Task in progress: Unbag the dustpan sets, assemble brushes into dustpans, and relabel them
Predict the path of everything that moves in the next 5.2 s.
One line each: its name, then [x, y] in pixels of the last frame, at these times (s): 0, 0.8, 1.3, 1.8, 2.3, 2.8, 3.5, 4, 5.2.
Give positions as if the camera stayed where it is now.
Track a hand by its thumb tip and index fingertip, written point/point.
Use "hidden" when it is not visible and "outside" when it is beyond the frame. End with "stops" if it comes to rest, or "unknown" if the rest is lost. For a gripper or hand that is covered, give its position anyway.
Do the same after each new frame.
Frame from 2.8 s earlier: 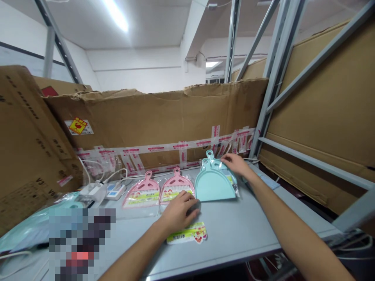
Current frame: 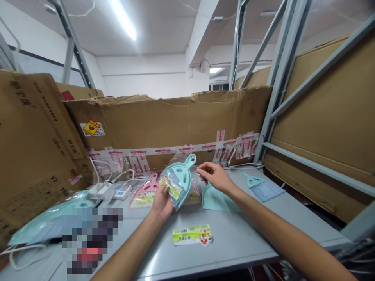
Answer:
teal dustpan: [179, 180] [179, 187] [175, 183] [173, 177] [186, 183] [219, 190] [221, 195] stops
teal brush with blue bristles: [178, 180] [179, 187] [178, 183] [177, 177] [188, 184] [214, 187] [222, 191] [254, 190] [255, 191]
green and yellow label card: [171, 188] [173, 192] [168, 186] [177, 197] [183, 191] [191, 217] [198, 231] [194, 233] [194, 233]
clear plastic bag: [180, 176] [180, 116] [95, 164] [126, 174] stops
clear plastic bag: [144, 211] [144, 211] [144, 211] [144, 211] [144, 211] [144, 211] [144, 211] [144, 211] [139, 196]
left hand: [171, 179]/[175, 177] [174, 183]/[177, 181] [173, 181]/[181, 185] [170, 183]/[168, 178] [181, 186]/[180, 183] [193, 208]/[191, 210] [199, 227]/[200, 221] [192, 206]/[192, 212] [176, 198]/[173, 207]
right hand: [196, 170]/[198, 173] [177, 144]/[165, 140] [103, 177]/[106, 177] [132, 182]/[125, 177] [199, 164]/[197, 160] [216, 167]/[211, 166] [218, 168]/[215, 167] [237, 169]/[236, 169] [151, 182]/[149, 184]

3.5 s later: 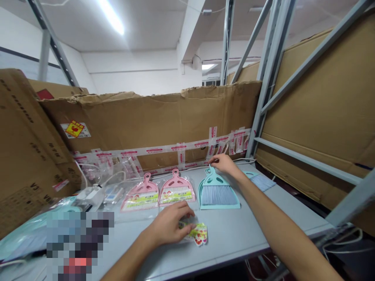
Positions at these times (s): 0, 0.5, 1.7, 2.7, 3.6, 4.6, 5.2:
teal brush with blue bristles: [216, 188] [246, 184] stops
pink dustpan: [177, 189] [177, 189] [177, 189] hidden [176, 189] [173, 175] [151, 171]
pink brush with white bristles: [176, 187] [176, 187] hidden hidden [178, 187] [175, 174] [157, 169]
green and yellow label card: [177, 197] [177, 197] [177, 197] hidden [177, 196] hidden [148, 176]
clear plastic bag: [177, 191] [177, 191] hidden hidden [177, 191] [174, 176] [154, 169]
clear plastic bag: [136, 215] [136, 215] [131, 199] [86, 174] [94, 175] stops
left hand: [193, 226]/[194, 219] [186, 206]/[186, 211] [168, 198]/[165, 209] [167, 231]/[166, 234] [152, 176]/[153, 182] [166, 192]/[170, 180] [157, 176]/[156, 174]
right hand: [211, 165]/[208, 164] [229, 165]/[228, 165] [143, 183]/[141, 186] [102, 170]/[98, 174] [176, 168]/[178, 168] [186, 168]/[182, 168] [177, 164]/[177, 166]

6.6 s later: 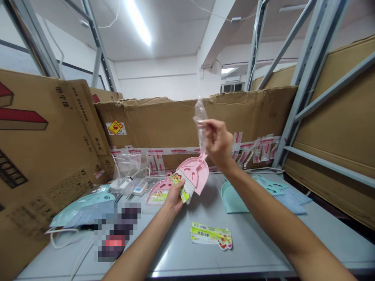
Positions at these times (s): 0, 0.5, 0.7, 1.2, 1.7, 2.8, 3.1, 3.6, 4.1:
pink dustpan: [194, 175] [189, 175] [187, 175] [181, 175] [210, 185] [211, 194] stops
pink brush with white bristles: [190, 177] [187, 178] [185, 178] [182, 179] [208, 191] [272, 191] [280, 189] stops
pink dustpan: [161, 191] [161, 191] [161, 191] [161, 191] [161, 191] [161, 191] [165, 189] [164, 189] [196, 179]
pink brush with white bristles: [162, 190] [162, 190] [162, 190] [162, 190] [162, 190] [162, 190] [167, 185] [167, 186] [195, 179]
green and yellow label card: [181, 188] [180, 188] [180, 188] [180, 188] [192, 207] [210, 247] stops
green and yellow label card: [159, 197] [159, 197] [159, 197] [159, 197] [159, 197] [159, 197] [158, 198] [156, 198] [189, 179]
clear plastic bag: [201, 125] [113, 158] [117, 166] [126, 170] stops
clear plastic bag: [160, 193] [160, 193] [160, 193] [160, 193] [160, 193] [160, 193] [164, 190] [163, 190] [192, 178]
right hand: [204, 129]/[199, 124] [129, 168]/[129, 171] [136, 174]/[137, 179] [185, 153]/[183, 150] [211, 171]/[211, 164] [258, 166]/[256, 167] [245, 164]/[245, 166] [214, 171]/[214, 175] [210, 166]/[208, 166]

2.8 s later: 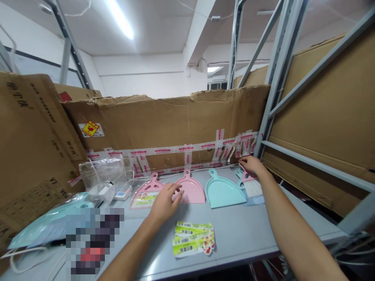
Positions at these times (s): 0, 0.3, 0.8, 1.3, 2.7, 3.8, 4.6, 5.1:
pink dustpan: [146, 194] [149, 192] [148, 192] [180, 179] [172, 177] [172, 176] [177, 178] [181, 180]
pink brush with white bristles: [149, 191] [151, 187] [151, 188] [179, 179] [173, 177] [169, 178] [174, 181] [178, 183]
green and yellow label card: [145, 201] [143, 201] [139, 202] [172, 180] [166, 184] [165, 187] [170, 190] [174, 193]
clear plastic bag: [146, 195] [148, 193] [147, 193] [175, 179] [171, 175] [179, 119] [103, 177] [102, 177]
left hand: [183, 192]/[184, 189] [166, 185]/[161, 191] [165, 192]/[165, 198] [184, 196]/[184, 196] [168, 177]/[167, 175] [167, 179]/[167, 175] unknown
right hand: [240, 161]/[238, 163] [228, 160]/[228, 162] [199, 169]/[199, 173] [194, 164]/[192, 165] [196, 171]/[194, 158] [178, 133]/[172, 129] [126, 185]/[123, 187] [190, 161]/[192, 154]

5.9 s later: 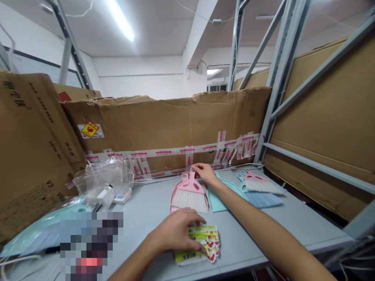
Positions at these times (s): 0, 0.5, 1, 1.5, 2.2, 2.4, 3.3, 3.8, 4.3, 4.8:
teal dustpan: [225, 195] [225, 195] [225, 195] [225, 195] [218, 195] [208, 188] [209, 187] [209, 187] [206, 186] [209, 188]
pink dustpan: [187, 196] [187, 196] [190, 196] [188, 197] [177, 197] [173, 195] [173, 197] [173, 197] [173, 196] [175, 194]
pink brush with white bristles: [190, 194] [260, 188] stops
left hand: [207, 256]/[207, 227] [183, 197]/[183, 190] [178, 193]/[176, 184] [176, 190]/[176, 185] [165, 190]/[166, 192] [162, 188]/[163, 189] [193, 255]/[193, 222] [185, 238]/[185, 217] [164, 182]/[164, 176] [163, 188]/[164, 190]
right hand: [190, 165]/[190, 168] [237, 166]/[241, 169] [205, 175]/[204, 172] [193, 186]/[191, 188] [213, 182]/[214, 183] [207, 177]/[206, 176] [208, 252]/[197, 219] [216, 223]/[208, 204] [211, 173]/[212, 169] [215, 178]/[211, 174]

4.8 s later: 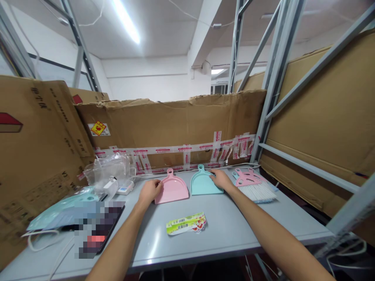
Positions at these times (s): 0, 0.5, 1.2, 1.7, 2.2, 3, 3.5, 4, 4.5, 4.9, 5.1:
teal dustpan: [204, 184] [210, 182] [214, 180] stops
pink dustpan: [172, 188] [178, 188] [177, 188] [178, 195] stops
pink brush with white bristles: [254, 187] [254, 187] [251, 187] [221, 173] [200, 193] [187, 182] [186, 180] [183, 179] [181, 182] [176, 184] [175, 184]
left hand: [162, 183]/[163, 184] [166, 183]/[168, 182] [165, 183]/[166, 183] [176, 183]/[178, 178] [189, 188]/[191, 193] [188, 192]/[181, 172] [184, 191]/[180, 171] [179, 185]/[177, 172] [177, 183]/[176, 173] [172, 184]/[172, 180] [170, 185]/[171, 181]
right hand: [211, 175]/[207, 172] [215, 172]/[214, 167] [235, 168]/[237, 169] [230, 154]/[230, 150] [202, 169]/[202, 169] [188, 186]/[189, 176] [187, 191]/[192, 169] [191, 184]/[190, 173] [191, 181]/[190, 182] [186, 185]/[194, 192] [186, 186]/[192, 191]

